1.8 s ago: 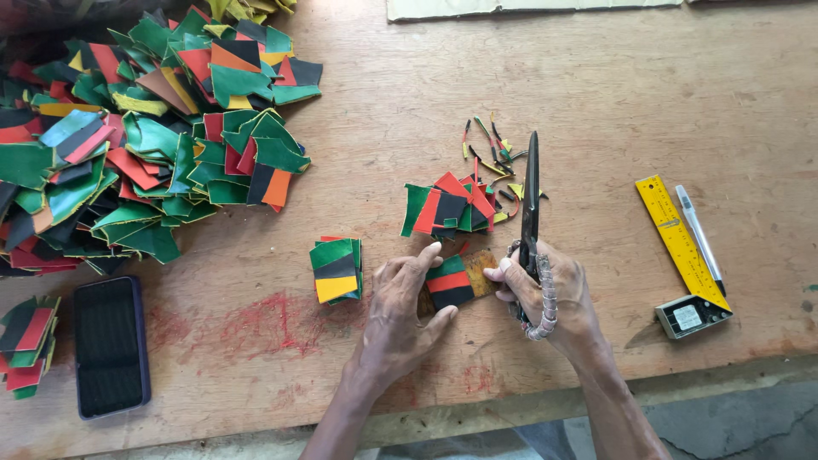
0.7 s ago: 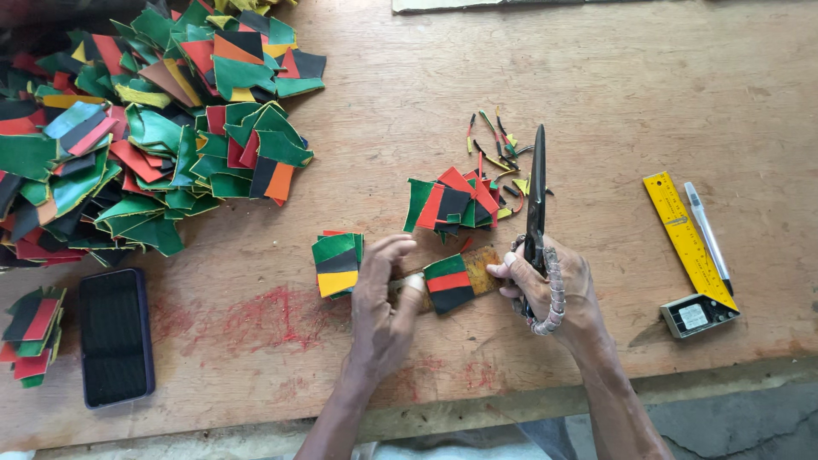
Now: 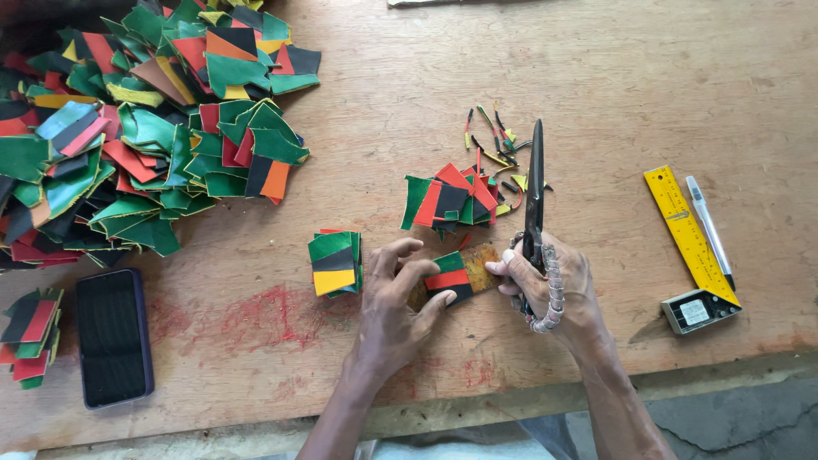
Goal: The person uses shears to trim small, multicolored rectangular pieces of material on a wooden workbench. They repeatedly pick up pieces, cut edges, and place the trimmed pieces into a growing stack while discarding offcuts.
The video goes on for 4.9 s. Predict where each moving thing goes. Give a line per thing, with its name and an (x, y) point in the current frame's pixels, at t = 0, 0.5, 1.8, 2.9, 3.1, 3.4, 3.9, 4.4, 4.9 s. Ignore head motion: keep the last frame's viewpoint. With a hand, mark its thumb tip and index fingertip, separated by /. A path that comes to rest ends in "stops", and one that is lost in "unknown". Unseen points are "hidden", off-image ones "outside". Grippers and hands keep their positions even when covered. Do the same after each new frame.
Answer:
black shears with wrapped handle: (534, 231) (530, 233) (530, 233) (543, 267) (537, 268) (528, 269) (502, 262) (494, 260) (494, 260)
green, red and black striped piece: (447, 279) (450, 278) hidden (336, 254) stops
green, red and black striped piece: (432, 203) (432, 203) (432, 203) (452, 180) (447, 174) (440, 176) (448, 166) stops
left hand: (453, 299)/(434, 270) (454, 300)/(437, 264) (392, 246)/(353, 207) (454, 179)/(451, 159) (465, 189)/(457, 154) (451, 193)/(437, 143) (458, 187)/(444, 136) stops
right hand: (508, 254)/(509, 262) (505, 253)/(508, 263) (503, 255)/(511, 267) (520, 290)/(526, 306) (517, 294)/(516, 301) (507, 301)/(511, 312) (486, 291)/(485, 292) (478, 291)/(483, 295) (476, 284)/(482, 293)

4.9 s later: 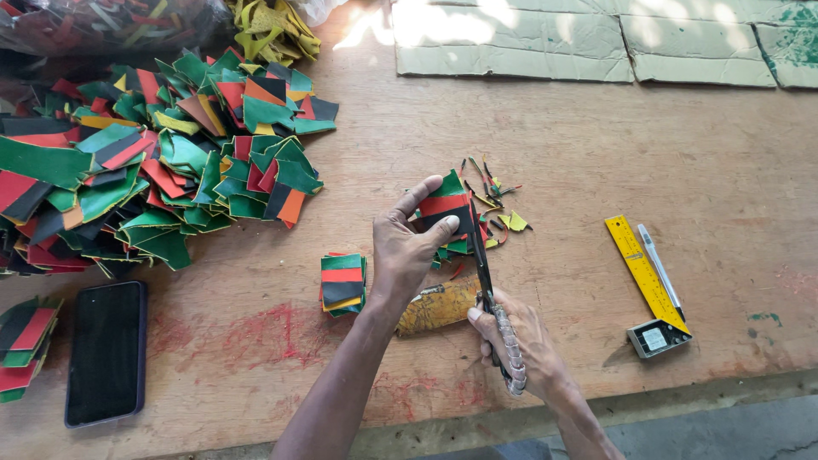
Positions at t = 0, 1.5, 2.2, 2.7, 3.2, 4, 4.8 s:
green, red and black striped piece: (445, 204) (443, 204) (450, 206) (448, 206) (458, 215) stops
left hand: (456, 221)/(440, 178) (457, 223)/(441, 176) (463, 225)/(448, 176) (461, 226)/(447, 177) (472, 235)/(458, 184) (474, 236)/(460, 186) (474, 240)/(465, 190)

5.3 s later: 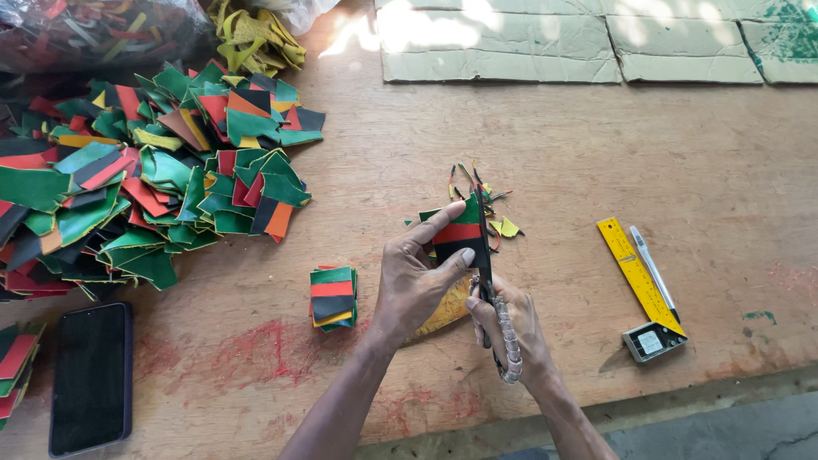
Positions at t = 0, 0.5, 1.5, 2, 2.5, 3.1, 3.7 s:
black shears with wrapped handle: (487, 277) (488, 276) (493, 272) (495, 274) (488, 293) (475, 291) (473, 291)
green, red and black striped piece: (458, 233) (458, 231) (466, 241) (438, 236) (439, 228) stops
left hand: (474, 256)/(461, 203) (474, 254)/(462, 202) (480, 266)/(474, 213) (454, 247)/(437, 203) (445, 233)/(443, 204) (454, 238)/(429, 189) (454, 239)/(434, 192)
right hand: (471, 300)/(472, 304) (472, 298)/(473, 307) (476, 292)/(478, 303) (475, 294)/(479, 306) (476, 322)/(473, 321) (460, 317)/(464, 319) (459, 314)/(463, 321)

